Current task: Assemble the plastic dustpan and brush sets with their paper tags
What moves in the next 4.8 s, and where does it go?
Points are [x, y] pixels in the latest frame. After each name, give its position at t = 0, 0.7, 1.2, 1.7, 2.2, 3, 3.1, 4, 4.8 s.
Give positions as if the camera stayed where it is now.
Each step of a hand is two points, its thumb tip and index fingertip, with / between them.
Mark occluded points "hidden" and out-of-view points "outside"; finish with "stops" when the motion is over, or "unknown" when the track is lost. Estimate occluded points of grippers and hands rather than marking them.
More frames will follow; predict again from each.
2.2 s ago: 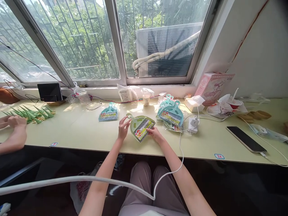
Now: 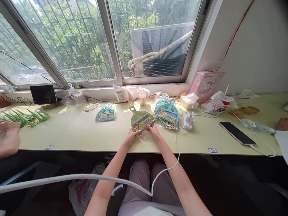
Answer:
green dustpan and brush set: [142, 121] [141, 123] [142, 125] [143, 127] [145, 127] [147, 125] [149, 124] [160, 121] [167, 114]
left hand: [142, 131]/[141, 127] [138, 130]/[139, 126] [139, 131]/[140, 126] [140, 132]/[141, 128] [141, 134]/[143, 129] [143, 136]/[138, 124] [146, 140]/[135, 123] unknown
right hand: [145, 124]/[145, 124] [153, 126]/[151, 123] [148, 132]/[146, 124] [156, 130]/[150, 125] [156, 127]/[154, 126] [157, 126]/[157, 123] [158, 126]/[158, 124] [170, 127]/[171, 122] [160, 116]/[159, 109]

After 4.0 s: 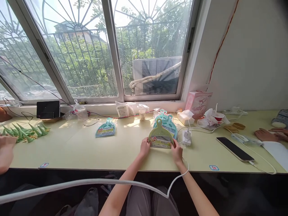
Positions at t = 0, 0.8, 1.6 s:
green dustpan and brush set: [161, 137] [166, 130] [167, 132]
right hand: [171, 143]/[171, 138] [160, 131]/[159, 125] [162, 131]/[160, 127]

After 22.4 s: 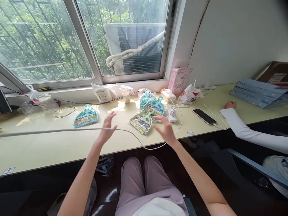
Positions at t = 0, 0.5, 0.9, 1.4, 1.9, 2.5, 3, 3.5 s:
green dustpan and brush set: [142, 122] [144, 123] [146, 122] [153, 104] [158, 106] stops
teal dustpan and brush set: [86, 118] [86, 118] [86, 118] [86, 118] [86, 118] [87, 128] [113, 127] [126, 117]

